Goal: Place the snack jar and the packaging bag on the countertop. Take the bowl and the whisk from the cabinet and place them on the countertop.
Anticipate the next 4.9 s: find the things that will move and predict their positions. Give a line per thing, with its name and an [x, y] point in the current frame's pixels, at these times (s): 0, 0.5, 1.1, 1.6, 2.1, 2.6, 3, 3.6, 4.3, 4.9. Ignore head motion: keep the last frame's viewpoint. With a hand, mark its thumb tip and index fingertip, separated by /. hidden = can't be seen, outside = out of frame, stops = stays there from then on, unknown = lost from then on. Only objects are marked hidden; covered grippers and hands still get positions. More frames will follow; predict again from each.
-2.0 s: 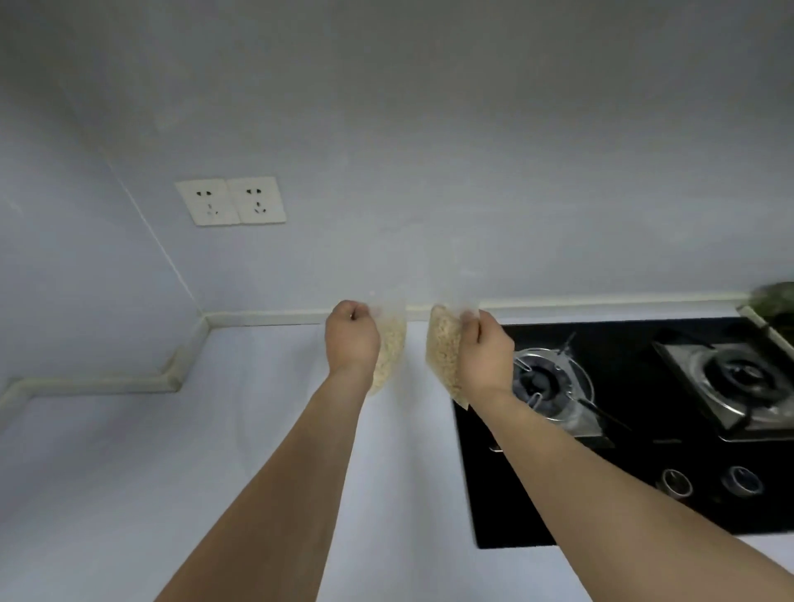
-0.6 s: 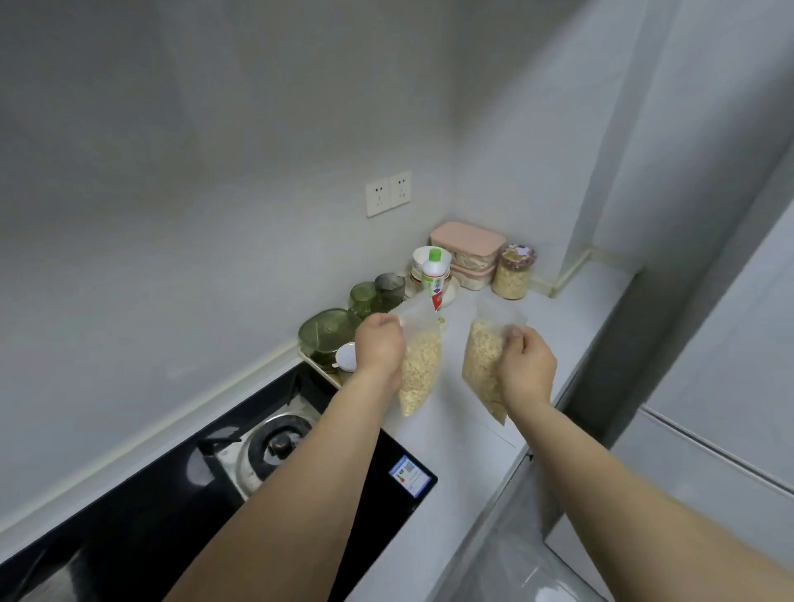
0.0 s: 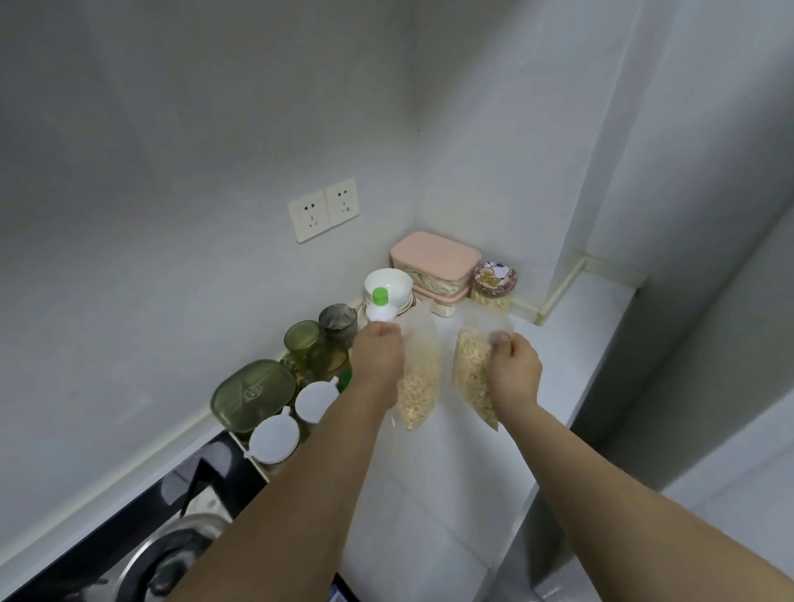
clear bag of oats: [418, 372] [450, 330] [443, 309] [463, 294] [480, 301] [476, 329] [476, 329] hidden hidden hidden
clear bag of oats: [475, 365] [480, 310] [476, 313] [480, 316] [495, 303] [508, 325] [508, 325] hidden hidden hidden
left hand: [397, 334]/[407, 336] [427, 311]/[433, 312] [419, 298]/[429, 300] [456, 296]/[464, 302] [462, 285]/[468, 289] [466, 213]/[461, 214] [548, 47]/[524, 47] unknown
right hand: [509, 336]/[490, 337] [497, 296]/[488, 298] [497, 301]/[488, 297] [500, 306]/[496, 306] [521, 285]/[518, 279] [563, 225]/[558, 212] [718, 85]/[700, 66] unknown

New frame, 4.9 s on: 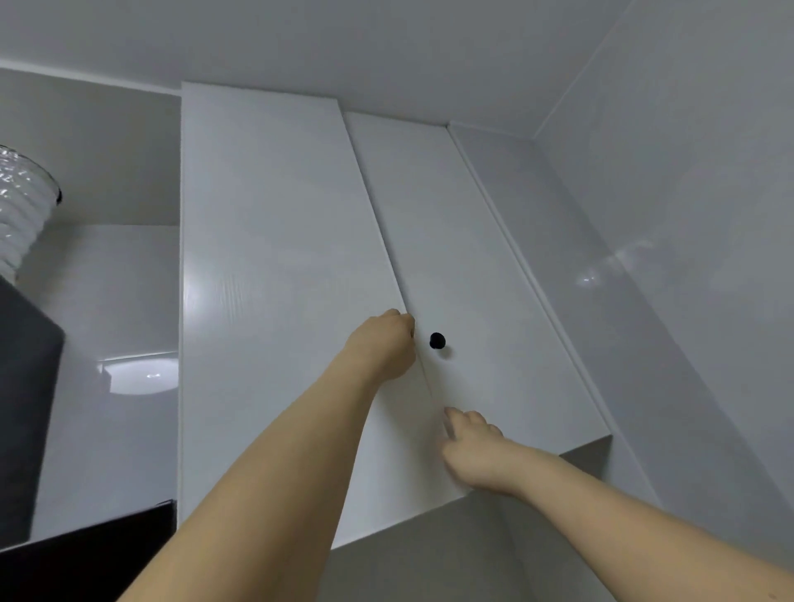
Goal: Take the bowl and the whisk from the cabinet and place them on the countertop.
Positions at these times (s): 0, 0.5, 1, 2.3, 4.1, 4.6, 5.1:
white cabinet door with black knob: [292, 285] [311, 270] [271, 233] [61, 445] stops
white cabinet door with black knob: [471, 285] [471, 285] [471, 285] [471, 285] [482, 242] [528, 218] [556, 230]
left hand: [398, 335]/[403, 343] [427, 288]/[407, 295] [370, 214]/[344, 156] [250, 128]/[243, 124] [533, 418]/[533, 446] [670, 347]/[639, 368] [736, 322]/[609, 322]
right hand: [451, 443]/[443, 419] [465, 419]/[462, 446] [391, 428]/[423, 470] [489, 378]/[494, 348] [508, 329]/[511, 336] [599, 280]/[617, 296] [649, 255]/[674, 230]

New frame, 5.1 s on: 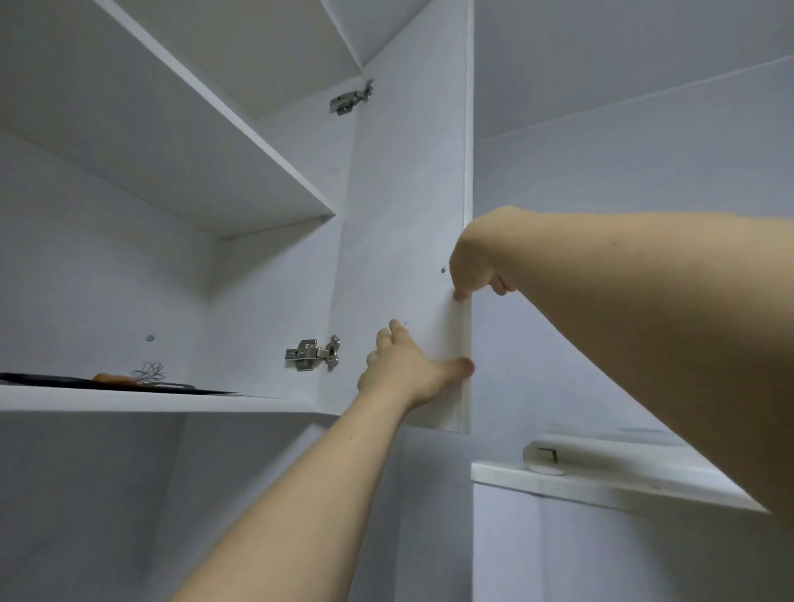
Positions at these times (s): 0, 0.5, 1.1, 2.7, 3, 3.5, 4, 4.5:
white cabinet door with black knob: [403, 223] [407, 234] [412, 242] [338, 268] stops
whisk with orange handle: [130, 377] [130, 377] [130, 377] hidden hidden hidden [208, 279] [242, 351]
left hand: [469, 359]/[392, 318] [494, 370]/[421, 319] [472, 362]/[420, 317] unknown
right hand: [456, 279]/[480, 273] [484, 314]/[495, 283] [486, 292]/[495, 266] unknown

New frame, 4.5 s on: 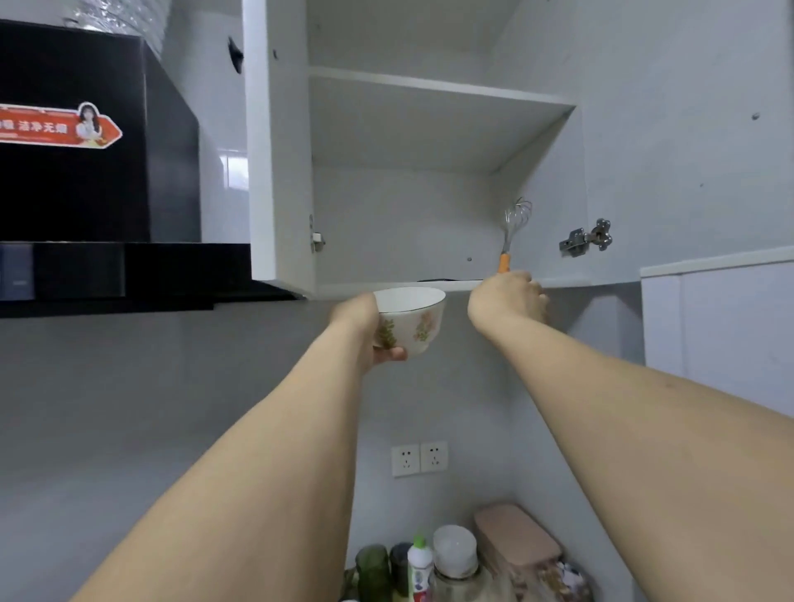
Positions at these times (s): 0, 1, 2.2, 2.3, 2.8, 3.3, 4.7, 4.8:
white floral bowl: [406, 319] outside outside outside outside outside outside outside
whisk with orange handle: [507, 246] outside outside outside outside outside outside outside
left hand: [383, 309]/[395, 307] outside outside outside outside outside outside outside
right hand: [501, 280]/[522, 280] outside outside outside outside outside outside outside

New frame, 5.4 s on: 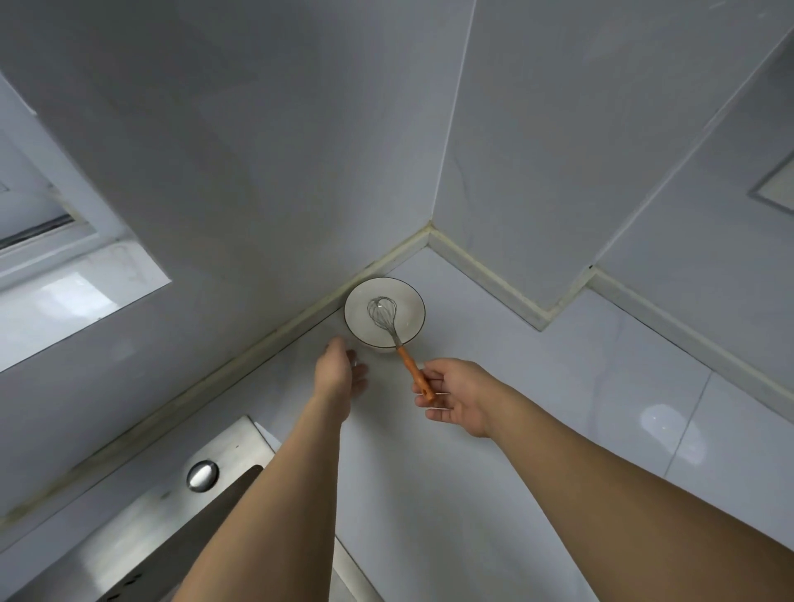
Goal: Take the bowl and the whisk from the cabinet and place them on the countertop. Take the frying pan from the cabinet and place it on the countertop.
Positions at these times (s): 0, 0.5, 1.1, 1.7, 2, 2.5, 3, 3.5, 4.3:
left hand: [344, 342]/[356, 347] [377, 369]/[387, 376] [565, 474]/[546, 471] outside unknown
right hand: [425, 368]/[414, 382] [485, 393]/[475, 401] [753, 561]/[714, 551] unknown

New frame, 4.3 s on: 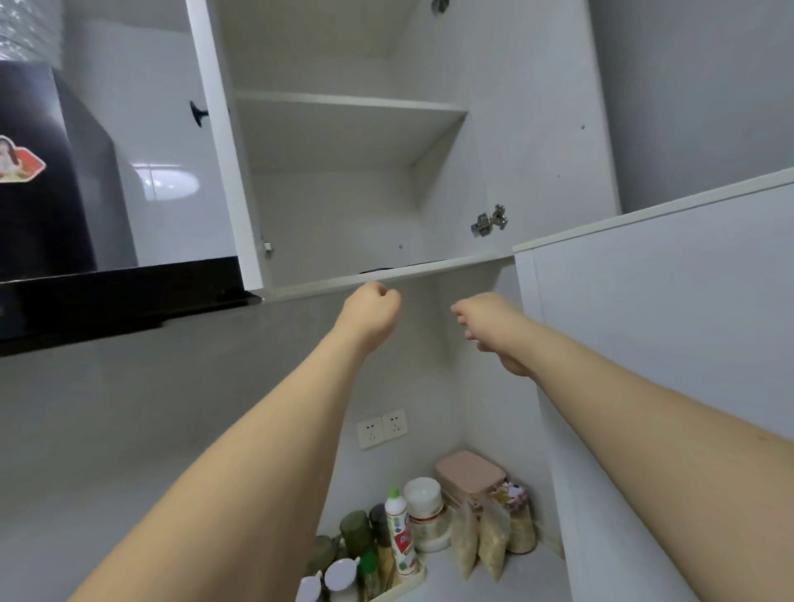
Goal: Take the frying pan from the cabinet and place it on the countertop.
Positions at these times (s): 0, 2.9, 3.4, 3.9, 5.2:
flat round frying pan: [387, 268] [388, 250] [389, 206] [413, 125] hidden
left hand: [389, 293]/[391, 307] [366, 254]/[367, 255] [352, 224]/[355, 215] [356, 156]/[356, 142] unknown
right hand: [454, 311]/[450, 318] [414, 237]/[418, 233] [435, 204]/[431, 201] [455, 146]/[463, 124] unknown

